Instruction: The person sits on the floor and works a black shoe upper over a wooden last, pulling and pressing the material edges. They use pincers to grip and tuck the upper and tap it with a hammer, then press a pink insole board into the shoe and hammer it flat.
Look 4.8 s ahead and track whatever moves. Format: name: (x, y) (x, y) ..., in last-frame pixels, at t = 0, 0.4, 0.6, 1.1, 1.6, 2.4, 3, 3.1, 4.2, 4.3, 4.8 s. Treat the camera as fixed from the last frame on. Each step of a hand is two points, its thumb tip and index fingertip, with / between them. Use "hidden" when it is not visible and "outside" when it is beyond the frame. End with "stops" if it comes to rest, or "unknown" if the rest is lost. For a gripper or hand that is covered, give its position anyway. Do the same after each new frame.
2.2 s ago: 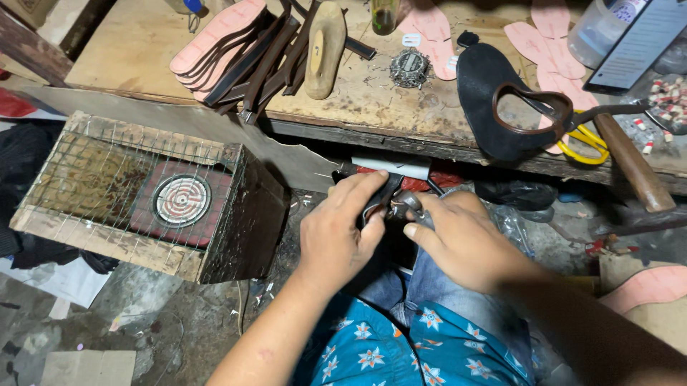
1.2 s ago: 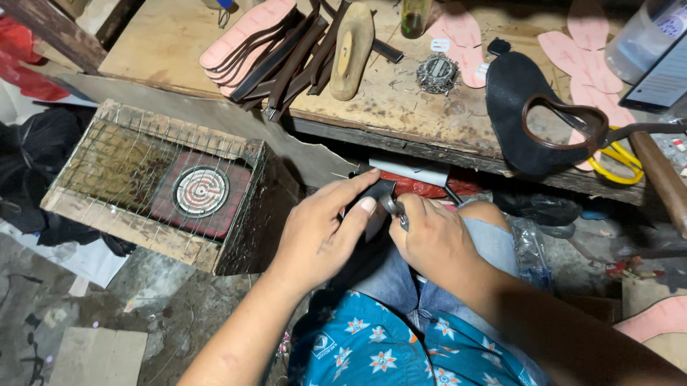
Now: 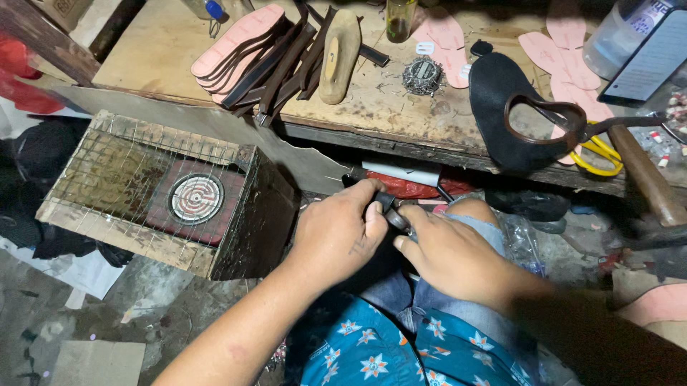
black shoe upper on wooden last: (374, 210) (378, 212) (360, 199) (351, 215) (373, 220) (362, 226) (361, 221) (366, 223) (349, 220) (350, 220) (356, 210)
metal pincers: (401, 223) (410, 222) (386, 214) (381, 235) (400, 231) (393, 254) (391, 242) (392, 241) (378, 250) (379, 254) (389, 258)
left hand: (377, 208)/(378, 187) (381, 215)/(384, 195) (361, 193)/(365, 177) (356, 206)/(359, 192) (374, 224)/(369, 200) (362, 218)/(370, 196) (359, 224)/(355, 202) (361, 227)/(356, 204) (351, 212)/(348, 198) (351, 211)/(348, 198) (356, 211)/(352, 195)
right hand: (401, 245)/(407, 223) (413, 240)/(420, 224) (379, 214)/(387, 205) (377, 260)/(387, 251) (405, 256)/(407, 227) (399, 285)/(399, 254) (393, 267)/(387, 240) (398, 264)/(390, 236) (370, 277)/(370, 266) (366, 278)/(359, 276) (397, 249)/(369, 246)

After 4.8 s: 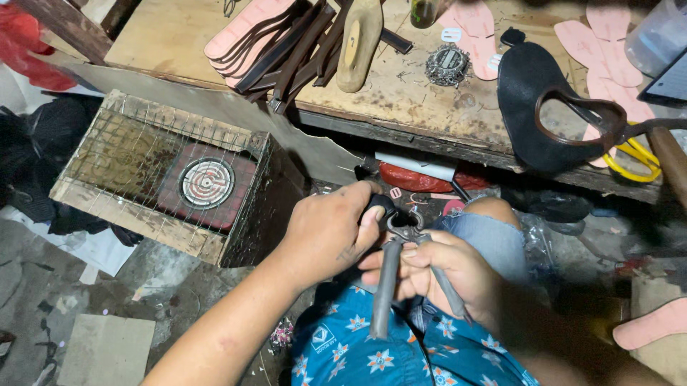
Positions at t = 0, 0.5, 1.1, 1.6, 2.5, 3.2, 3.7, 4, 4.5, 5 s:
black shoe upper on wooden last: (376, 211) (379, 205) (385, 218) (391, 233) (411, 238) (411, 239) (400, 233) (399, 224) (400, 235) (405, 235)
metal pincers: (408, 263) (429, 209) (413, 252) (415, 247) (415, 269) (415, 273) (413, 252) (397, 250) (397, 280) (412, 275)
left hand: (376, 212)/(373, 195) (383, 199)/(365, 194) (385, 224)/(373, 206) (394, 236)/(390, 208) (398, 242)/(398, 221) (392, 244)/(386, 230) (386, 235)/(383, 222) (376, 227)/(387, 208) (375, 229)/(379, 212) (382, 244)/(375, 227)
right hand: (417, 254)/(386, 248) (397, 208)/(410, 191) (400, 276)/(385, 258) (407, 248)/(416, 244) (419, 303)/(412, 273) (408, 291)/(400, 284) (405, 258)/(418, 252) (390, 264)/(405, 240) (385, 295)/(375, 267) (402, 293)/(393, 284)

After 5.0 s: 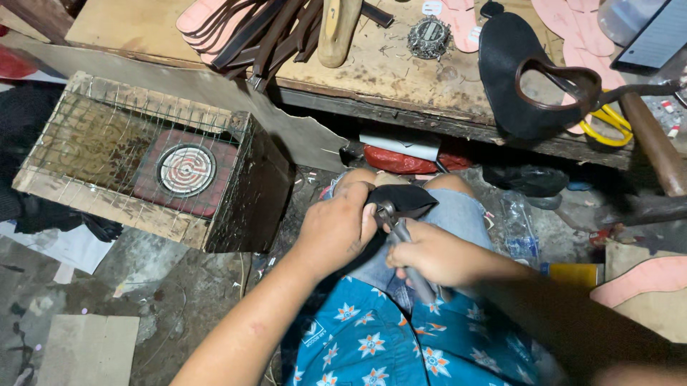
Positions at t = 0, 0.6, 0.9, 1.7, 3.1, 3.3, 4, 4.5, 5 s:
black shoe upper on wooden last: (395, 200) (388, 192) (392, 193) (388, 192) (385, 187) (386, 186) (386, 191) stops
metal pincers: (403, 241) (380, 235) (390, 245) (395, 234) (381, 218) (383, 218) (389, 245) (400, 237) (376, 220)
left hand: (372, 210)/(364, 194) (364, 202)/(369, 183) (362, 190)/(370, 176) (364, 195)/(367, 182) (364, 195)/(357, 184) (364, 194)/(355, 186) (363, 200)/(350, 193) (361, 198)/(351, 194) (369, 201)/(341, 208)
right hand: (394, 259)/(384, 252) (387, 268)/(397, 233) (383, 260)/(370, 240) (388, 244)/(377, 238) (379, 225)/(389, 218) (381, 230)/(385, 209) (380, 242)/(373, 245) (386, 237)/(376, 236) (379, 229)/(385, 219)

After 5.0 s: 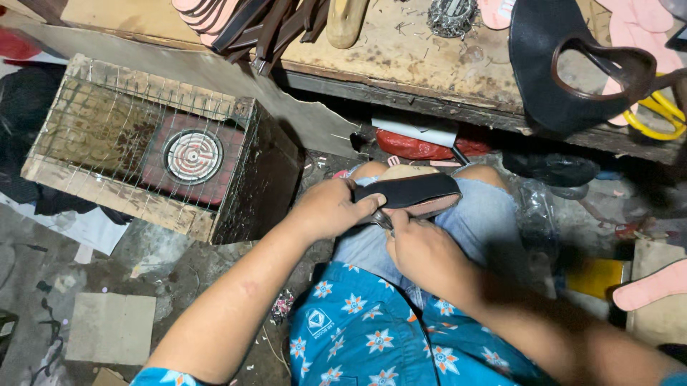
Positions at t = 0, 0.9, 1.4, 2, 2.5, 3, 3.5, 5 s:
black shoe upper on wooden last: (403, 193) (402, 222) (418, 216) (431, 206) (429, 212) (429, 213) (410, 209) (424, 212)
metal pincers: (386, 223) (497, 300) (497, 300) (497, 300) (497, 300) (497, 300) (497, 300) (512, 213)
wooden-handled hammer: (682, 94) (682, 94) outside (618, 196) (529, 164) (548, 142) (506, 108) (505, 94)
left hand: (380, 204)/(350, 209) (365, 243)/(347, 226) (385, 121)/(427, 146) (413, 105)/(452, 142) (411, 106)/(455, 146) (415, 113)/(451, 158) (403, 181)/(403, 150) (476, 224)/(473, 183)
right hand: (390, 233)/(397, 221) (588, 213)/(618, 179) outside (514, 223)/(518, 220) (510, 205)/(513, 196) (490, 189)/(500, 169) (505, 148)/(526, 109) (510, 238)/(524, 198)

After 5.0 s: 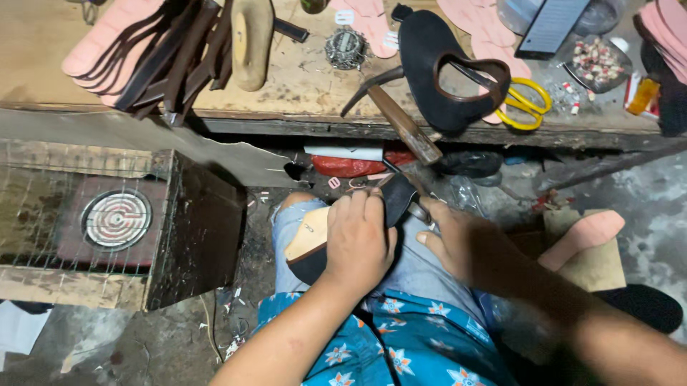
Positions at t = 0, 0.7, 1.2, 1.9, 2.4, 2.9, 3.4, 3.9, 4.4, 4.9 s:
black shoe upper on wooden last: (346, 231) (392, 201) (387, 208) (384, 206) (385, 208) (377, 219) (381, 201) (374, 212) stops
metal pincers: (423, 214) (445, 196) (443, 203) (431, 207) (420, 219) (438, 213) stops
left hand: (392, 231)/(380, 196) (424, 198)/(422, 165) (413, 206)/(416, 173) (411, 209)/(413, 175) (410, 201)/(417, 171) (419, 218)/(412, 182) (413, 205)/(415, 172) (417, 203)/(409, 180) (417, 203)/(411, 183) (425, 191)/(416, 187)
right hand: (422, 237)/(427, 200) (429, 194)/(436, 192) (437, 216)/(440, 193) (424, 209)/(430, 199) (422, 237)/(434, 223) (443, 235)/(439, 213) (423, 221)/(430, 203) (433, 227)/(436, 203) (424, 214)/(432, 206) (430, 227)/(440, 208)

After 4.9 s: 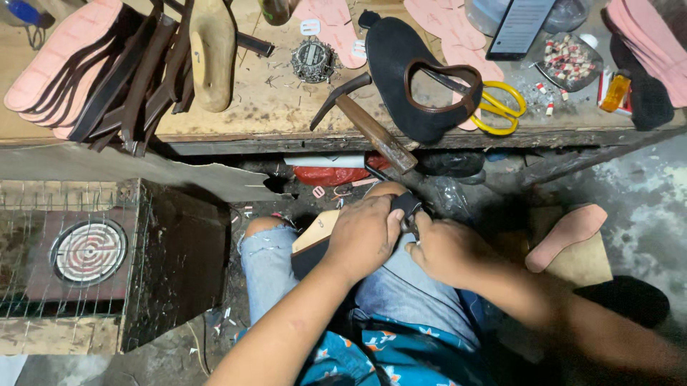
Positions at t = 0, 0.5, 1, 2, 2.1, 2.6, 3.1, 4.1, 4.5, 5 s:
black shoe upper on wooden last: (349, 234) (349, 231) (351, 229) (357, 238) (361, 239) (363, 234) (363, 228) (362, 231) (366, 239) (363, 244)
metal pincers: (414, 227) (411, 219) (415, 221) (431, 228) (431, 234) hidden hidden hidden (424, 249) (420, 242)
left hand: (399, 215)/(391, 209) (401, 214)/(390, 203) (407, 215)/(399, 196) (417, 229)/(405, 204) (420, 237)/(410, 204) (415, 220)/(403, 206) (410, 215)/(402, 202) (407, 223)/(403, 201) (416, 245)/(413, 212) (410, 240)/(408, 210)
right hand: (409, 247)/(419, 225) (416, 234)/(419, 219) (417, 231)/(425, 224) (436, 243)/(440, 230) (438, 245)/(446, 237) (427, 234)/(428, 213) (421, 233)/(427, 220) (420, 236)/(424, 223) (437, 255)/(438, 246) (426, 257)/(427, 238)

